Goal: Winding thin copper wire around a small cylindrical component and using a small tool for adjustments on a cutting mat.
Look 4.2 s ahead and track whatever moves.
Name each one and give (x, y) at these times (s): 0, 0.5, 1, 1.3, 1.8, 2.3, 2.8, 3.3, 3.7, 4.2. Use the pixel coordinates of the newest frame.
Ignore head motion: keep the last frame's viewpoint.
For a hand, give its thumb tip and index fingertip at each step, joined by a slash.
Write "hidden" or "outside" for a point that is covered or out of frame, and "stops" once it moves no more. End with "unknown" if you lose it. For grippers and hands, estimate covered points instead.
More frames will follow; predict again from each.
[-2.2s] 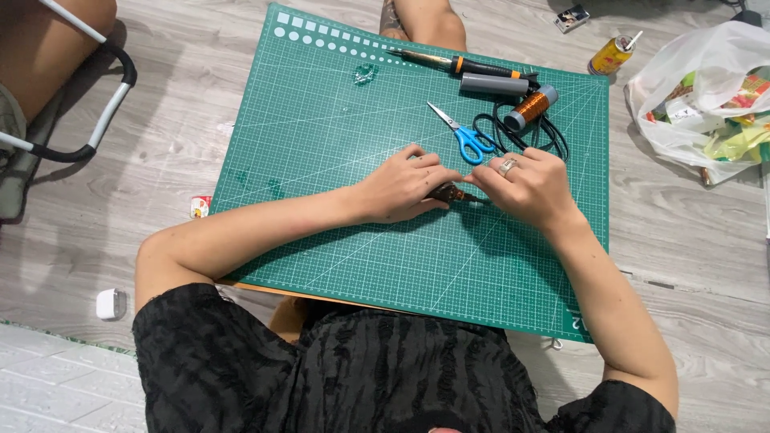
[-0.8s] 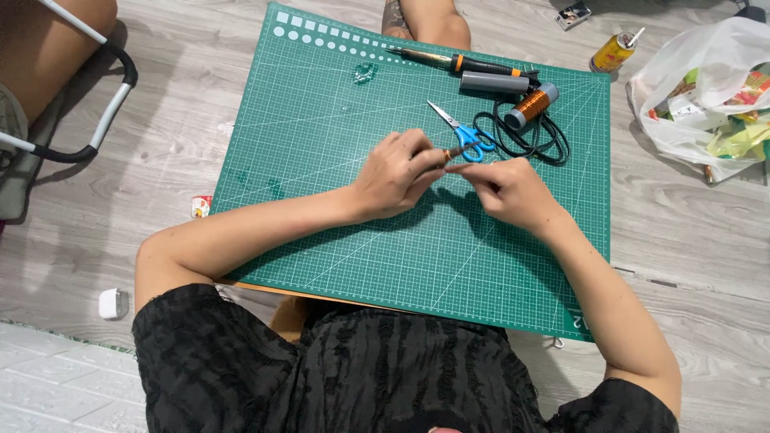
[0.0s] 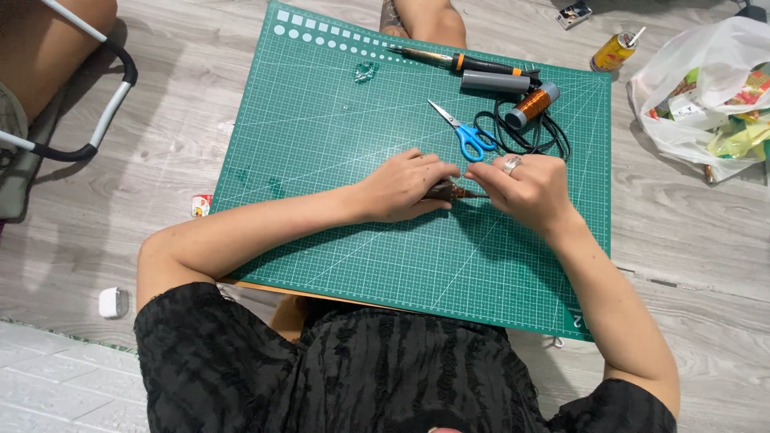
dark-handled pointed tool wound with copper wire: (449, 190) (442, 159) (457, 195) (456, 203) (457, 205) (458, 211) (448, 194) (447, 170) (437, 149) (454, 194)
left hand: (451, 203)/(463, 171) (447, 169)/(453, 154) (453, 204)/(461, 193) (451, 210)/(457, 198) (452, 215)/(459, 202) (451, 221)/(461, 208) (454, 210)/(464, 184) (449, 181)/(455, 166) (443, 161)/(447, 148) (453, 211)/(462, 200)
right hand: (476, 166)/(477, 169) (468, 173)/(462, 176) (477, 164)/(465, 165) (477, 160)/(472, 160) (478, 154)/(475, 151) (476, 155)/(472, 154) (481, 160)/(481, 159) (475, 168)/(476, 169) (465, 175)/(460, 177) (470, 173)/(463, 173)

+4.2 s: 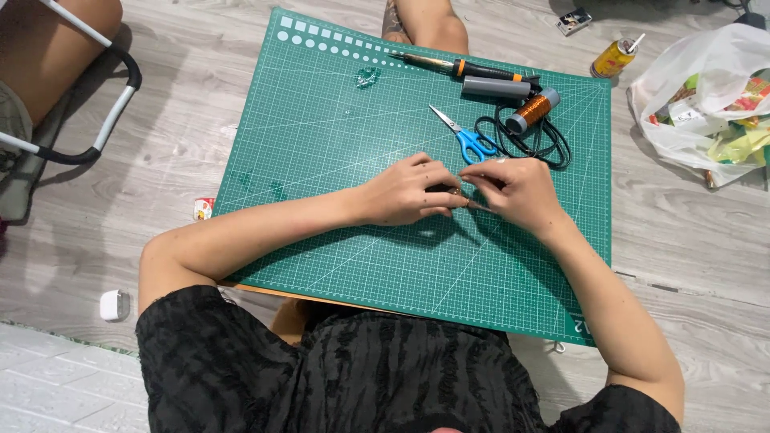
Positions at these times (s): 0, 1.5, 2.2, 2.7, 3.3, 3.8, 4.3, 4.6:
dark-handled pointed tool wound with copper wire: (455, 196) (442, 165) (458, 194) (443, 185) (438, 168) (448, 181) (449, 203) (443, 190)
left hand: (454, 213)/(463, 202) (446, 171)/(445, 165) (455, 203)/(461, 192) (452, 197)/(455, 172) (448, 173)/(451, 162) (450, 190)/(458, 178) (455, 211)/(459, 199) (455, 200)/(457, 171)

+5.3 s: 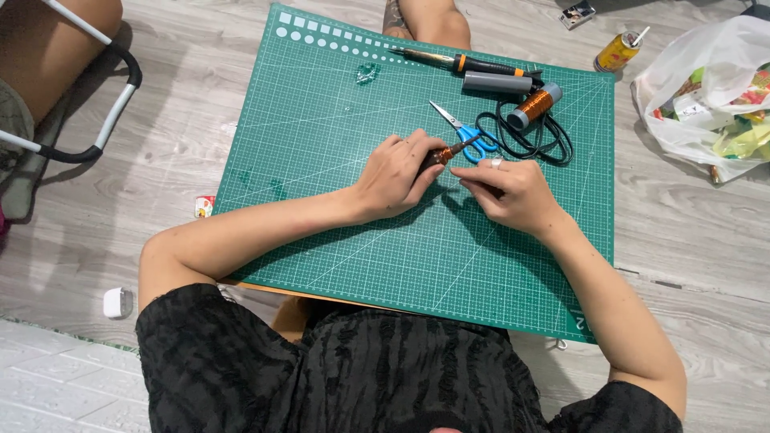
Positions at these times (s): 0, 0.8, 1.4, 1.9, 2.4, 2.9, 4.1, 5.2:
dark-handled pointed tool wound with copper wire: (438, 158) (450, 195) (451, 196) (445, 193) (440, 190) (434, 162) (451, 187) (456, 203)
left hand: (442, 167)/(446, 145) (451, 206)/(465, 183) (456, 213)/(466, 184) (456, 206)/(462, 176) (453, 195)/(449, 183) (445, 167)/(449, 156) (456, 200)/(462, 186) (453, 216)/(462, 203)
right hand: (465, 177)/(456, 176) (468, 174)/(461, 171) (472, 173)/(477, 170) (467, 180)/(494, 185) (465, 179)/(496, 188) (465, 181)/(466, 186) (468, 188)/(456, 191) (472, 170)/(468, 170)

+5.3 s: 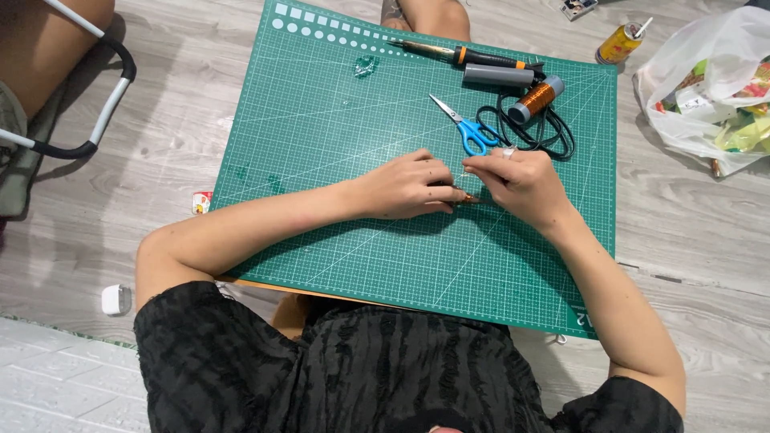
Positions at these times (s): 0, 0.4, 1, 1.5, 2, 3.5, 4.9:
dark-handled pointed tool wound with copper wire: (457, 196) (448, 181) (447, 172) (439, 157) (438, 148) (442, 163) (449, 170)
left hand: (454, 209)/(461, 196) (459, 192)/(461, 166) (453, 176)/(457, 160) (447, 164)/(452, 144) (443, 156)/(453, 127) (449, 171)/(459, 153) (451, 177)/(463, 161)
right hand: (472, 164)/(469, 166) (469, 164)/(470, 166) (465, 176)/(465, 181) (470, 165)/(471, 168) (474, 165)/(464, 164) (478, 157)/(470, 156) (487, 145)/(481, 147)

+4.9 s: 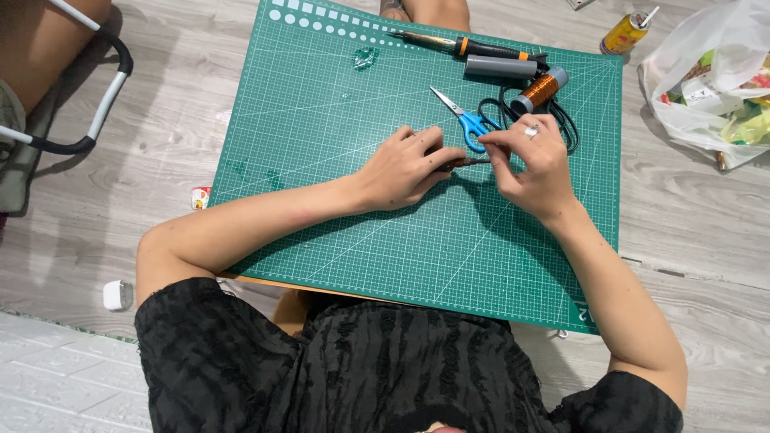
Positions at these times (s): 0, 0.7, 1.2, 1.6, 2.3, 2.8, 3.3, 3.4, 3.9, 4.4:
left hand: (451, 171)/(463, 154) (442, 180)/(450, 170) (437, 163)/(446, 152) (445, 153)/(454, 134) (450, 169)/(449, 147) (452, 167)/(453, 144) (452, 169)/(454, 146) (450, 165)/(452, 141) (450, 169)/(455, 149) (451, 181)/(458, 168)
right hand: (488, 137)/(482, 140) (503, 132)/(489, 132) (497, 142)/(484, 143) (468, 165)/(459, 120) (457, 161)/(453, 154) (457, 161)/(460, 153) (468, 159)/(470, 155) (483, 152)/(484, 149) (475, 163)/(466, 149) (495, 162)/(463, 160)

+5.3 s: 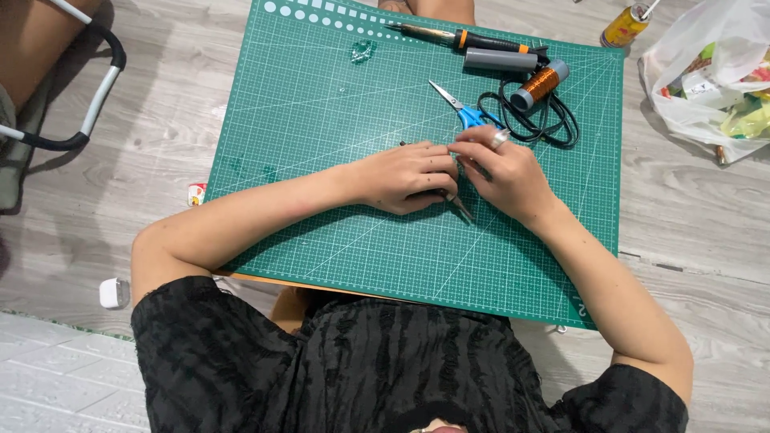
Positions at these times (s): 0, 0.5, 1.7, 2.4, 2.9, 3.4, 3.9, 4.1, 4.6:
dark-handled pointed tool wound with copper wire: (442, 190) (433, 194) (422, 168) (434, 146) (409, 116) (432, 140) (449, 182) (454, 196) (449, 185)
left hand: (445, 197)/(447, 192) (444, 201)/(442, 196) (442, 169)/(422, 134) (438, 153)/(437, 132) (428, 118)/(424, 99) (444, 151)/(445, 125) (455, 187)/(468, 170) (457, 204)/(473, 187) (453, 198)/(464, 181)
right hand: (463, 158)/(451, 146) (461, 149)/(451, 146) (469, 149)/(468, 154) (506, 125)/(498, 125) (500, 144)/(488, 136) (458, 156)/(468, 116) (468, 151)/(465, 153) (465, 148)/(466, 153) (474, 148)/(474, 151)

